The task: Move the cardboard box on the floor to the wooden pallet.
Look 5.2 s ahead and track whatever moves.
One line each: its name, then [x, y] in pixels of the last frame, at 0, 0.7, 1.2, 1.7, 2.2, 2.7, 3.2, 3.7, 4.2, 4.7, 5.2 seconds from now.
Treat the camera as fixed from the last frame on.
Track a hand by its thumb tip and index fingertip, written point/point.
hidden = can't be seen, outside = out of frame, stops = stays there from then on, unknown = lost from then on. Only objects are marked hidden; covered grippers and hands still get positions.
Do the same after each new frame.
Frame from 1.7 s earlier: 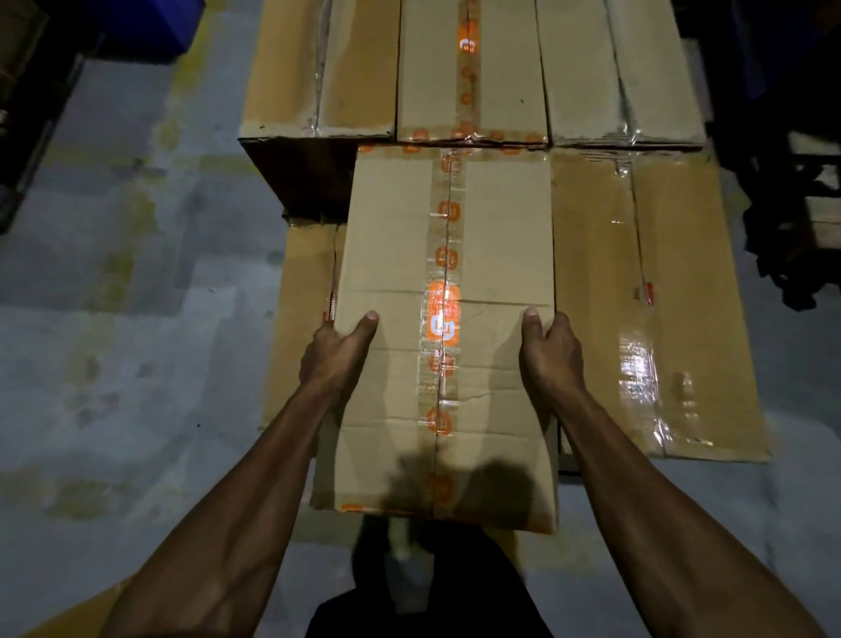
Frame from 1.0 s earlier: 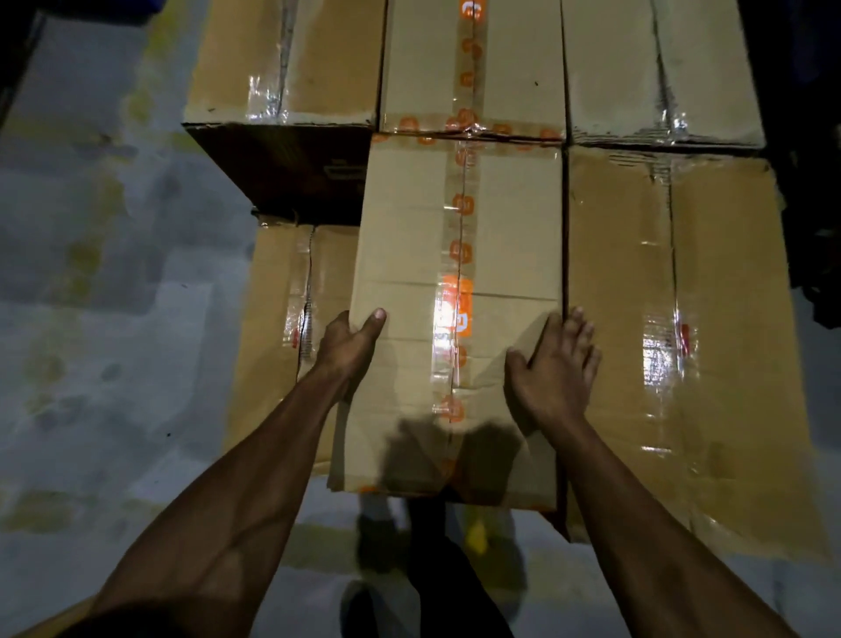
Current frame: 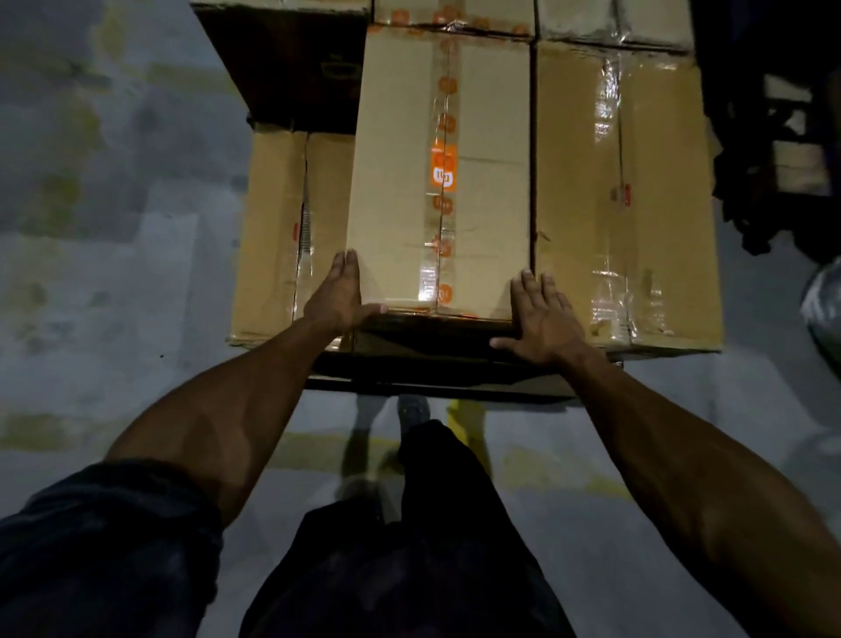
cardboard box with orange-logo tape: [443, 178] [445, 180] [442, 184] [443, 185] [444, 186] [446, 185] [445, 181] [449, 184] [456, 201] stops
left hand: [384, 308]/[345, 247] [382, 318]/[347, 251] [377, 280]/[343, 250] [377, 278]/[348, 245] [381, 278]/[353, 244] [384, 284]/[356, 252] [382, 284]/[348, 254] [399, 317]/[373, 245] [369, 327]/[344, 284] [219, 576]/[180, 552] outside
right hand: [492, 340]/[519, 276] [546, 337]/[526, 280] [486, 316]/[524, 264] [478, 276]/[526, 259] [484, 333]/[512, 272] [545, 357]/[529, 289] [510, 322]/[525, 282] [519, 331]/[526, 281] [482, 332]/[505, 287] [317, 509]/[334, 463] outside

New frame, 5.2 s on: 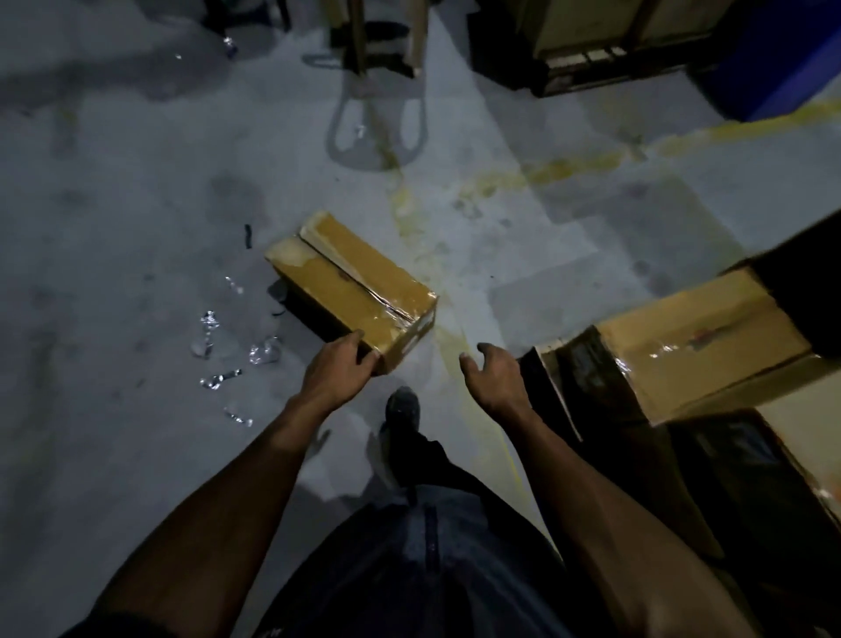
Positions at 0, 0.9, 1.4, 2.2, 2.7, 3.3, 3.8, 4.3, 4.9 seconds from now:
brown cardboard box with torn top: [355, 289] [355, 289] [355, 289] [349, 295] [361, 324] [367, 339] [369, 321] [393, 304] [464, 314]
left hand: [375, 350]/[361, 331] [297, 180]/[299, 176] [296, 167]/[307, 167] [336, 172]/[345, 176] [380, 229]/[375, 236] [364, 262]/[362, 260] [353, 222]/[340, 206] [305, 94]/[312, 116] [334, 29]/[343, 74]
right hand: [464, 354]/[481, 348] [375, 210]/[395, 224] [328, 218]/[342, 240] [331, 239]/[334, 259] [329, 286]/[319, 304] [334, 291]/[325, 313] [327, 267]/[316, 292] [281, 176]/[285, 239] [301, 153]/[303, 220]

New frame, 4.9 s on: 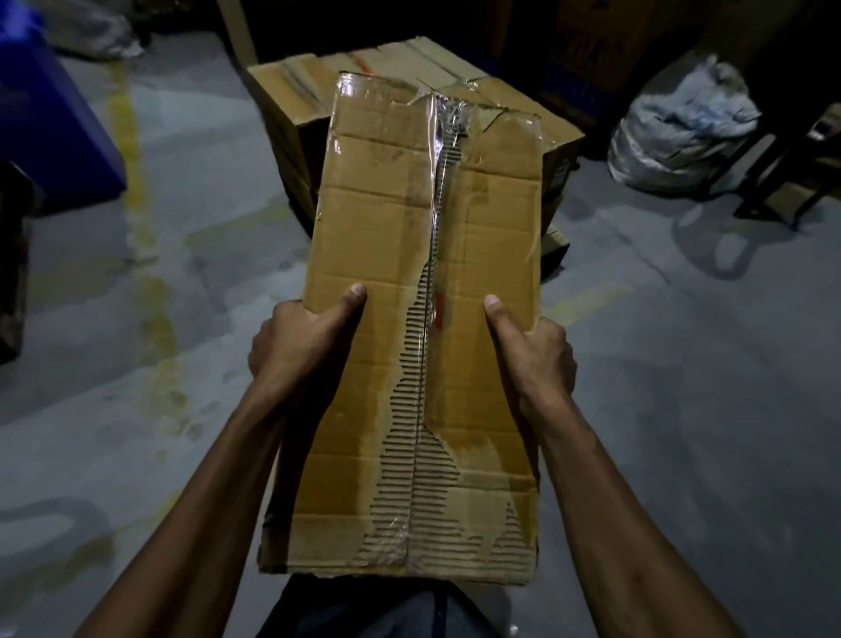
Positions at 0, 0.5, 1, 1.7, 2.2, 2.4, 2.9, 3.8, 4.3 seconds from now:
brown cardboard box with torn top: [423, 329] [430, 240] [411, 194] [383, 177] [373, 176] [375, 180] [377, 175] [376, 179] [375, 162]
left hand: [358, 279]/[338, 321] [380, 171]/[366, 209] [377, 129]/[370, 168] [350, 115]/[349, 148] [335, 113]/[334, 153] [339, 131]/[337, 158] [350, 131]/[344, 162] [355, 165]/[346, 184] [390, 203]/[361, 201]
right hand: [491, 292]/[507, 325] [475, 174]/[490, 209] [450, 115]/[461, 150] [406, 100]/[421, 126] [386, 111]/[404, 134] [389, 119]/[406, 138] [393, 127]/[409, 139] [404, 158]/[413, 147] [430, 194]/[429, 172]

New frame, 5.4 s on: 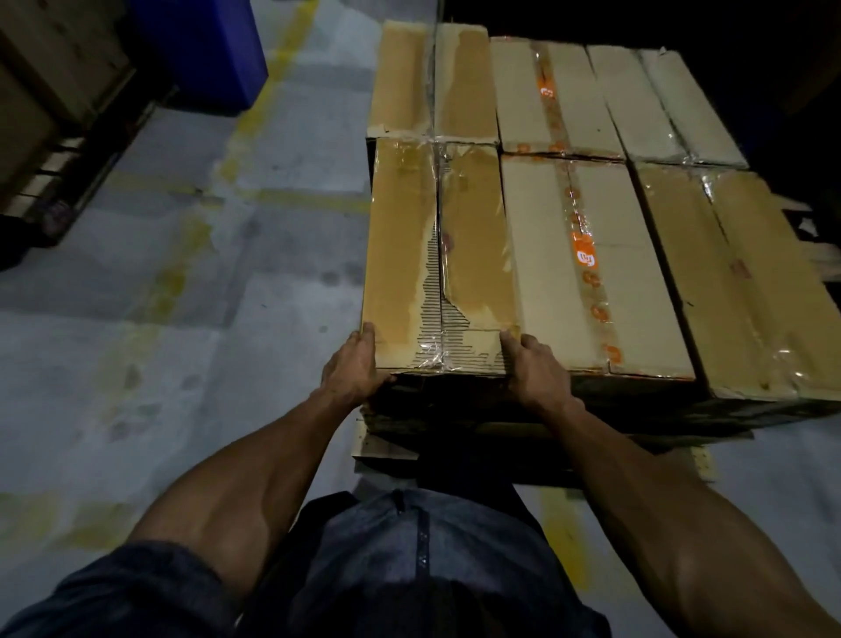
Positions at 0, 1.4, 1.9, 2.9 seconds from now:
left hand: [396, 378]/[366, 324] [493, 368]/[470, 348] [554, 375]/[540, 325] [538, 385]/[534, 334]
right hand: [502, 380]/[505, 328] [609, 390]/[599, 402] [654, 343]/[636, 375] [639, 349]/[636, 379]

